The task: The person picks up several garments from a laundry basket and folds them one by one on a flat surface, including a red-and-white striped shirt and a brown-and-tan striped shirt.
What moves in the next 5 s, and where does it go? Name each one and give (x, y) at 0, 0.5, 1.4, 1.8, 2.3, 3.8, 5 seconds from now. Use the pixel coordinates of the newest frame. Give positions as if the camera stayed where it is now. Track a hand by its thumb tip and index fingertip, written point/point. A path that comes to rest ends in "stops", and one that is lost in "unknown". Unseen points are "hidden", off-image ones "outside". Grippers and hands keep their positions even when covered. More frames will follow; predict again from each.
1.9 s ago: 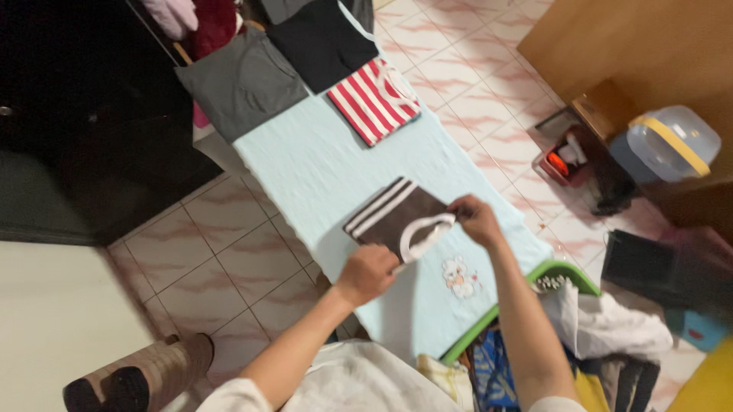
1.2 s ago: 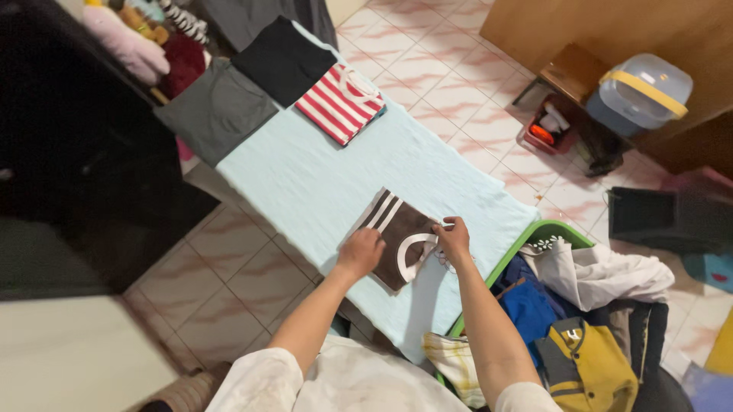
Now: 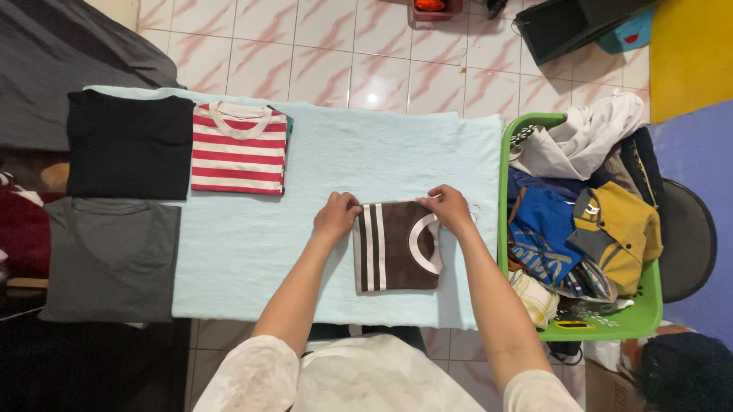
brown shirt with white stripes and collar: (397, 246) (399, 241) (392, 234) (392, 234) (389, 234) (395, 238) (390, 232)
left hand: (360, 208)/(355, 206) (357, 204)/(355, 204) (395, 272)/(380, 226) (386, 280)/(378, 234) (365, 285)/(364, 276) (389, 228)/(381, 195) (405, 284)/(397, 229)
right hand: (424, 203)/(433, 197) (425, 198)/(433, 192) (393, 253)/(406, 219) (431, 250)/(446, 230) (425, 273)/(428, 270) (420, 269)/(427, 276) (422, 266)/(436, 273)

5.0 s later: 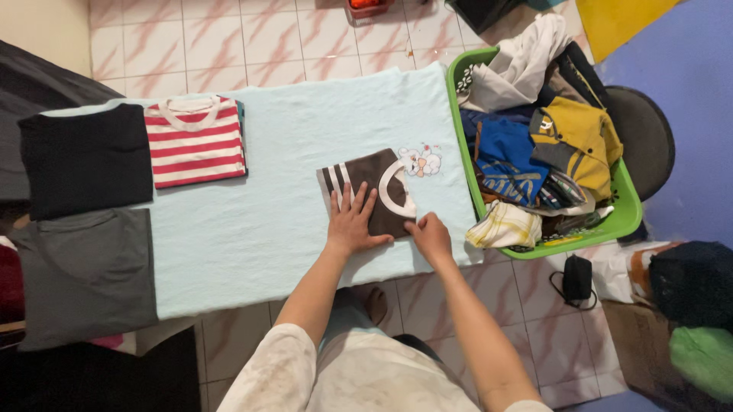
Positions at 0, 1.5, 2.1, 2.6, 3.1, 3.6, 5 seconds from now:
brown shirt with white stripes and collar: (368, 197) (388, 190) (315, 219) (264, 229) (206, 192) (213, 155) (196, 144)
left hand: (391, 242)/(373, 189) (353, 151)/(355, 144) (253, 207)/(250, 196) (197, 233)/(197, 226) (146, 184)/(150, 182) (168, 121)/(175, 133) (157, 113)/(154, 103)
right hand: (407, 224)/(422, 228) (425, 219)/(431, 211) (375, 186)/(375, 175) (319, 188)/(317, 178) (263, 166)/(263, 157) (250, 118)/(258, 123) (163, 194)/(153, 158)

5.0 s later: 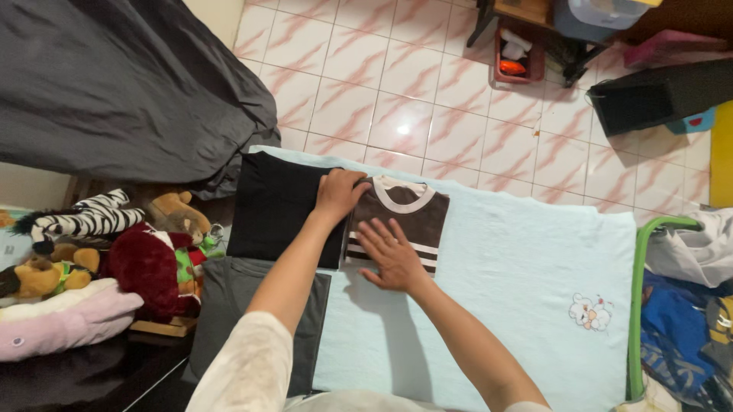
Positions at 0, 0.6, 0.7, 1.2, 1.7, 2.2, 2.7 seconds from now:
left hand: (367, 184)/(364, 171) (345, 211)/(341, 212) (347, 235)/(340, 237) (350, 253)/(343, 259) (419, 268)/(369, 228) (426, 267)/(366, 232) (447, 301)/(419, 268)
right hand: (360, 271)/(359, 233) (382, 224)/(378, 209) (376, 200)/(374, 194) (358, 181)/(364, 177) (391, 228)/(385, 195) (415, 191)/(417, 158) (490, 285)/(513, 261)

